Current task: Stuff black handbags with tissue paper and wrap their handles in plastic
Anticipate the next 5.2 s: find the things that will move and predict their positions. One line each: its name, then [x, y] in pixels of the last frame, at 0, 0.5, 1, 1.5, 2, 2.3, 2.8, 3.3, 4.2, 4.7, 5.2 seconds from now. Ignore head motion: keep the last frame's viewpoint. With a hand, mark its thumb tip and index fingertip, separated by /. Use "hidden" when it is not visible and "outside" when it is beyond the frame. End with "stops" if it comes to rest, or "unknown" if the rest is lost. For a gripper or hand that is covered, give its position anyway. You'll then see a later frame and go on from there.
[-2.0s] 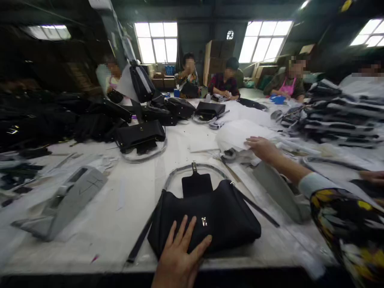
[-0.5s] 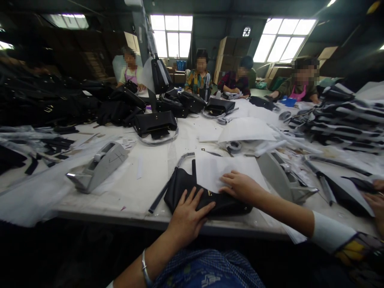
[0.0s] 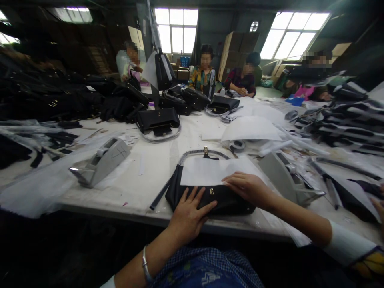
white tissue paper sheet: [219, 173] [213, 183] [213, 185] [215, 184] [214, 185] [214, 184] [214, 184] [213, 184] [211, 175] [211, 173] [211, 177]
left hand: [206, 217]/[218, 201] [208, 216]/[215, 207] [220, 224]/[219, 219] [209, 201]/[210, 186] [209, 201]/[210, 189] [210, 202]/[211, 190] [209, 203]/[211, 189] [207, 202]/[211, 189] [208, 174]/[201, 172] [205, 176]/[199, 173] [202, 173]/[196, 176]
right hand: [226, 185]/[222, 186] [217, 213]/[205, 198] [218, 217]/[205, 197] [224, 192]/[215, 188] [228, 196]/[212, 190] [228, 197]/[213, 193] [226, 197]/[213, 192] [226, 195]/[211, 184] [218, 177]/[218, 174] [221, 174]/[220, 172] [218, 173]/[224, 177]

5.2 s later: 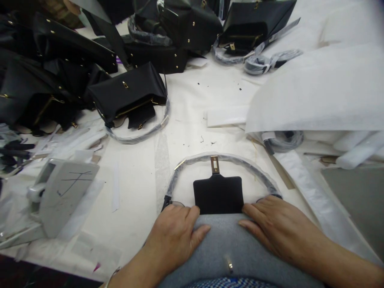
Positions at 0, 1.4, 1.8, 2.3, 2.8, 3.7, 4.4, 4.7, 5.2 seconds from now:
black handbag with wrapped handle: [224, 244] [233, 257] [228, 278] [229, 277] [226, 280] [230, 280] [229, 276] [222, 271] [225, 269]
white tissue paper sheet: [225, 248] [239, 287] outside outside stops
white rectangular foam pad: [227, 118] [227, 118] [227, 118] [227, 118] [227, 118] [225, 120] [194, 152] [208, 243] [214, 240]
left hand: [208, 226]/[197, 219] outside/[230, 246] outside/[229, 250] outside outside outside outside outside outside
right hand: [241, 223]/[251, 223] [215, 178]/[212, 159] [254, 282]/[227, 284] [243, 279]/[220, 273] [229, 280]/[228, 273] [234, 141]/[233, 130] [217, 203]/[209, 181] outside/[221, 267] outside/[219, 272]

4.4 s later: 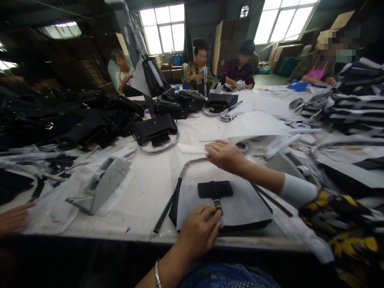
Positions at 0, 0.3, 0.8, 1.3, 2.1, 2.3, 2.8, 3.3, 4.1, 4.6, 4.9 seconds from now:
black handbag with wrapped handle: [218, 204] [215, 205] [217, 206] [218, 211] [217, 207] [218, 207] [217, 208] [218, 207] [213, 203] [212, 203] [210, 206]
white tissue paper sheet: [222, 206] [222, 206] [222, 206] [222, 206] [222, 206] [222, 206] [188, 201] [187, 201] [181, 198] stops
white rectangular foam pad: [197, 149] [207, 206] [211, 205] [214, 209] [221, 207] [221, 206] [222, 202] [222, 201] [213, 200] stops
long white foam strip: [282, 146] [282, 146] [282, 146] [282, 146] [289, 140] [292, 138] [262, 255] hidden hidden hidden hidden
left hand: [218, 224]/[223, 212] [218, 227]/[223, 218] [217, 226]/[219, 225] [227, 225]/[232, 205] [221, 225]/[231, 207] [218, 225]/[230, 207] [222, 217]/[230, 204] [222, 223]/[228, 202] [218, 220]/[226, 204] [224, 216]/[236, 205] [222, 217]/[235, 207]
right hand: [208, 156]/[204, 153] [224, 221]/[214, 200] [224, 222]/[213, 202] [225, 219]/[216, 204] unknown

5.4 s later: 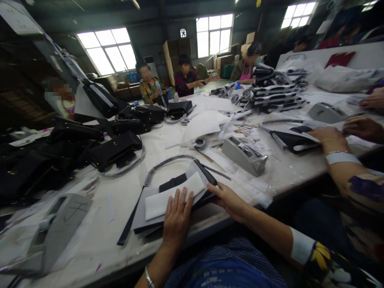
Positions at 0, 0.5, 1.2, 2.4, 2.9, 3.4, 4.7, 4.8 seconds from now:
white rectangular foam pad: [175, 198] [164, 191] [168, 191] [177, 202] stops
clear plastic strip: hidden [232, 174] [219, 222] [200, 176] [194, 175] [185, 165] [211, 221] [208, 208]
left hand: [188, 208]/[192, 193] [179, 200]/[178, 183] [182, 200]/[186, 185] [192, 211]/[197, 200] [191, 212]/[197, 199] [192, 212]/[197, 199] [196, 215]/[201, 201] [195, 214]/[200, 201]
right hand: [209, 183]/[204, 185] [224, 183]/[221, 184] [197, 199]/[189, 193] [179, 163]/[181, 162] [180, 162]/[180, 163] [167, 144]/[170, 146] [215, 223]/[205, 221] [210, 225]/[202, 215]

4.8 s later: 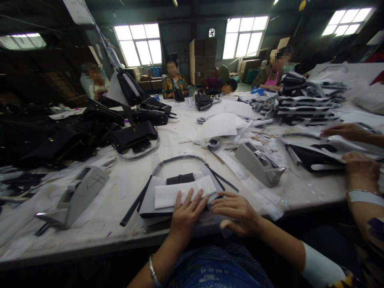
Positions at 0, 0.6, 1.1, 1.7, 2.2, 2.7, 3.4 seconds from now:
clear plastic strip: [216, 204] [218, 208] [221, 211] [224, 219] [222, 221] [217, 218] [209, 191]
right hand: [217, 219]/[210, 209] [191, 185]/[198, 183] [220, 205]/[216, 189] [217, 199]/[209, 190] [230, 225]/[218, 219] [231, 244]/[220, 241] [211, 185]/[205, 187]

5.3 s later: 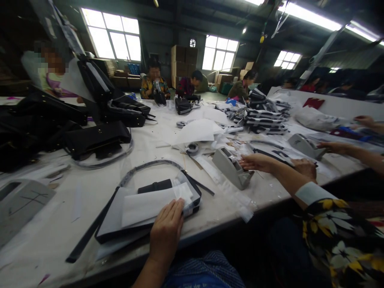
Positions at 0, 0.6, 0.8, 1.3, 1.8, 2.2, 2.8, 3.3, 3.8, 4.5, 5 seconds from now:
black handbag with wrapped handle: [151, 206] [152, 207] [152, 206] [152, 206] [152, 205] [152, 204] [154, 203] [155, 204] [152, 206] [158, 205] [159, 201]
white tissue paper sheet: [115, 212] [115, 212] [115, 212] [115, 212] [115, 212] [115, 212] [115, 212] [115, 212] [115, 212] [122, 208] [123, 207]
white rectangular foam pad: [156, 205] [156, 204] [157, 204] [159, 203] [158, 204] [158, 203] [159, 202] [160, 203] [156, 203] [162, 203] [161, 197]
piece of clear tape: hidden [252, 181] [256, 186] [198, 195] [179, 195] [178, 192] hidden hidden hidden hidden hidden
left hand: [179, 212]/[184, 200] [180, 212]/[183, 200] [180, 213]/[183, 200] [180, 213]/[183, 201] [180, 212]/[183, 205] [180, 212]/[185, 206] [180, 211]/[185, 205] [180, 212]/[185, 204] [181, 214]/[185, 204] [136, 227]/[149, 209] [134, 227]/[144, 207]

